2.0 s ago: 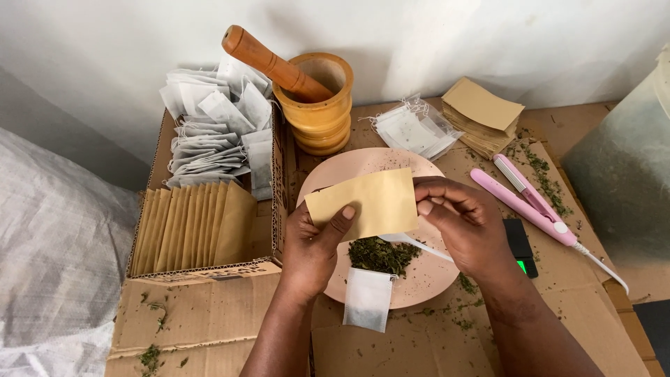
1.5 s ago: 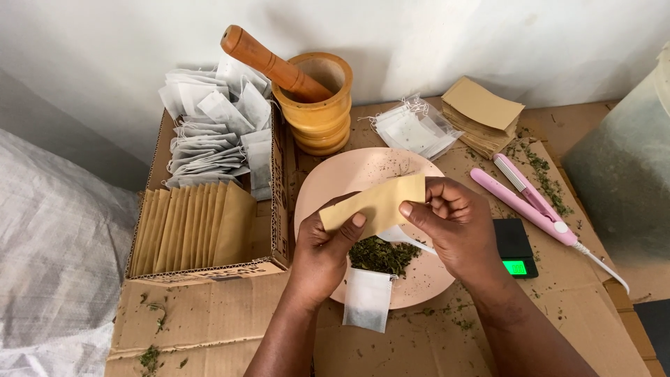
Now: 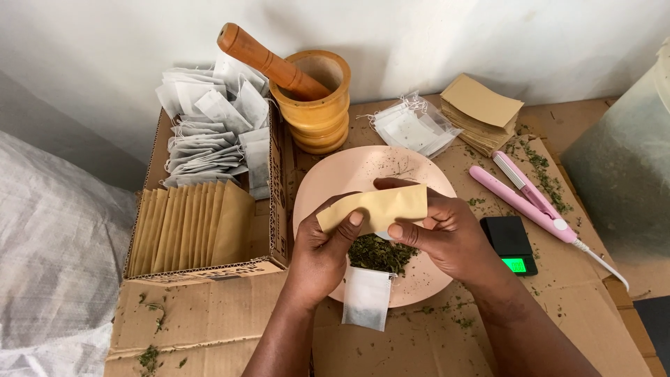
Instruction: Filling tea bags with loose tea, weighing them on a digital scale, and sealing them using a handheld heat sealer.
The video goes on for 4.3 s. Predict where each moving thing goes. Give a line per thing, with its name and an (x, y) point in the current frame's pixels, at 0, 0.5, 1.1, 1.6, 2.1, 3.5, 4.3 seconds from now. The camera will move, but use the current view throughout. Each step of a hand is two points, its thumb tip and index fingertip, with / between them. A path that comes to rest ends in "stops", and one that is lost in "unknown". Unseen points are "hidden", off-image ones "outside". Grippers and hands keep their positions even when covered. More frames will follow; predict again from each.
brown kraft paper pouch: (373, 208) (376, 216) (390, 205) (350, 227) (323, 218) (347, 227) (381, 212)
left hand: (363, 209)/(373, 193) (351, 212)/(371, 206) (332, 196)/(332, 171) (329, 206)/(300, 178) (307, 200)/(283, 173) (321, 203)/(315, 168) (356, 255)/(370, 183)
right hand: (385, 230)/(376, 205) (391, 229)/(373, 202) (396, 213)/(388, 205) (374, 230)/(363, 225) (384, 234)/(369, 230) (385, 252)/(383, 258) (418, 235)/(415, 252)

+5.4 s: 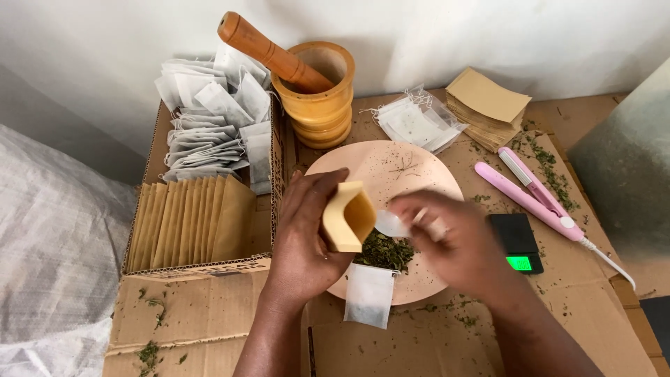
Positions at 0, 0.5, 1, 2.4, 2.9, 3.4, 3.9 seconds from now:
brown kraft paper pouch: (344, 216) (341, 213) (358, 213) (366, 215) (370, 217) (372, 218) (378, 222)
filled white tea bag: (370, 295) (370, 292) (430, 202) (414, 209) (407, 213) (405, 215) (402, 216)
left hand: (349, 235)/(344, 173) (347, 238)/(339, 169) (353, 234)/(350, 174) (365, 241)/(355, 175) (363, 239)/(357, 178) (368, 242)/(359, 178) (372, 244)/(366, 181)
right hand: (410, 228)/(389, 209) (367, 290)/(347, 268) (446, 187)/(466, 196) (414, 199)/(421, 200) (412, 208)/(426, 202) (410, 213)/(418, 205) (399, 219)/(409, 208)

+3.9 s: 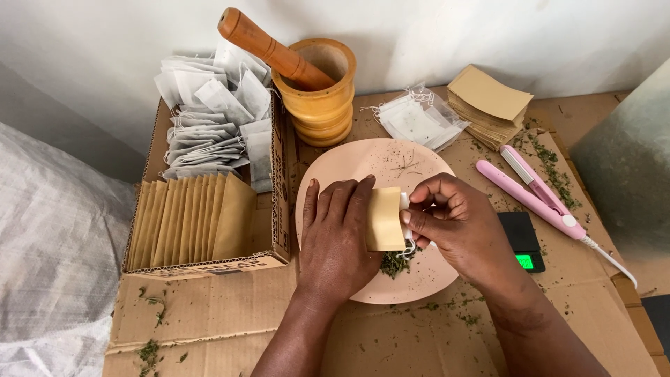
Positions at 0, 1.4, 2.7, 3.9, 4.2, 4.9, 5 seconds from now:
brown kraft paper pouch: (380, 220) (377, 223) (383, 238) (384, 227) (383, 227) (382, 219) (384, 218)
left hand: (374, 243)/(369, 179) (376, 253)/(375, 179) (374, 255)/(391, 203) (350, 230)/(380, 195) stops
right hand: (402, 217)/(411, 207) (428, 206)/(436, 184) (407, 249)/(409, 262) (414, 247)/(414, 259) (414, 246)/(415, 260) (392, 239)/(406, 232) (391, 240)/(403, 237)

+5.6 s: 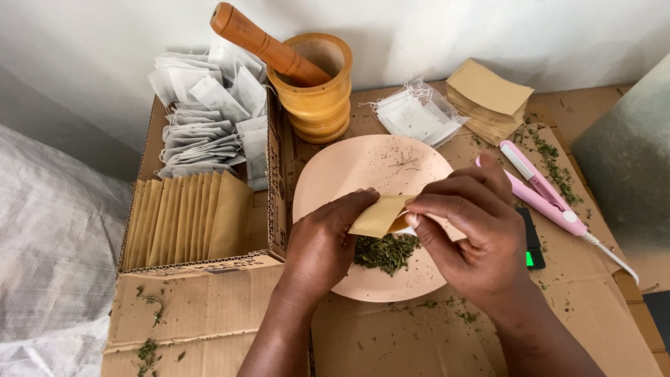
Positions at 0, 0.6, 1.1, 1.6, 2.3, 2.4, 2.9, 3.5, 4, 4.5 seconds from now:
brown kraft paper pouch: (378, 216) (380, 214) (384, 224) (380, 218) (378, 215) (378, 215) (383, 221) (386, 229) (384, 228) (381, 223)
left hand: (342, 231)/(373, 192) (341, 235)/(373, 194) (353, 234)/(382, 198) (340, 237)/(377, 195) (338, 236)/(374, 192) (338, 237)/(374, 193) (348, 235)/(381, 198) (354, 236)/(388, 202) (351, 238)/(385, 201) (349, 233)/(379, 196)
right hand: (409, 212)/(409, 207) (422, 230)/(404, 220) (398, 242)/(416, 250) (415, 227)/(404, 229) (417, 234)/(417, 221) (401, 237)/(397, 222) (388, 241)/(405, 237) (386, 248)/(414, 255) (384, 250)/(415, 257) (389, 239)/(404, 237)

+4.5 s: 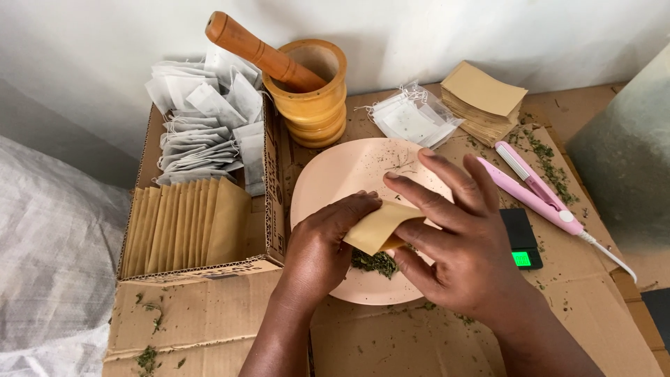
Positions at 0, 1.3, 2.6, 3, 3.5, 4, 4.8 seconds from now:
brown kraft paper pouch: (378, 226) (384, 226) (377, 221) (382, 231) (389, 241) stops
pink handheld heat sealer: (530, 190) (530, 190) (559, 174) (468, 216) (441, 228) stops
left hand: (347, 236)/(376, 199) (375, 222)/(386, 224) (367, 213)/(370, 228) (374, 220)/(341, 242) (382, 231)/(389, 229) (384, 233)/(394, 226) (383, 234)/(395, 223)
right hand: (386, 242)/(401, 241) (411, 220)/(415, 181) (567, 212)/(568, 167) (469, 249)/(469, 188) (443, 252)/(444, 206) (438, 253)/(440, 211) (438, 255)/(438, 216)

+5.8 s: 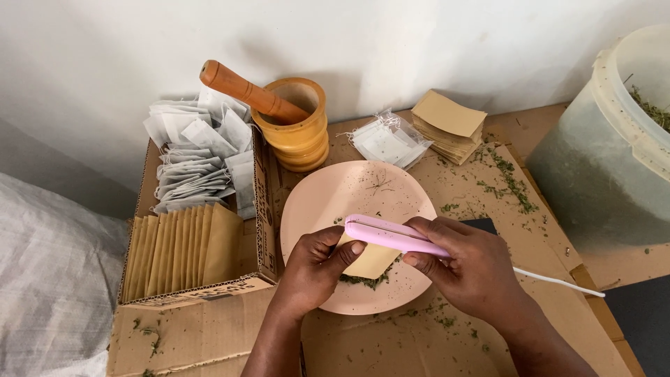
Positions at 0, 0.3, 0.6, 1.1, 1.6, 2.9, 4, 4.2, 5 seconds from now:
brown kraft paper pouch: (367, 256) (364, 249) (364, 238) (350, 229) stops
left hand: (362, 245)/(373, 230) (358, 239)/(366, 231) (355, 235)/(362, 218) (354, 235)/(354, 217) (354, 237)/(355, 220) stops

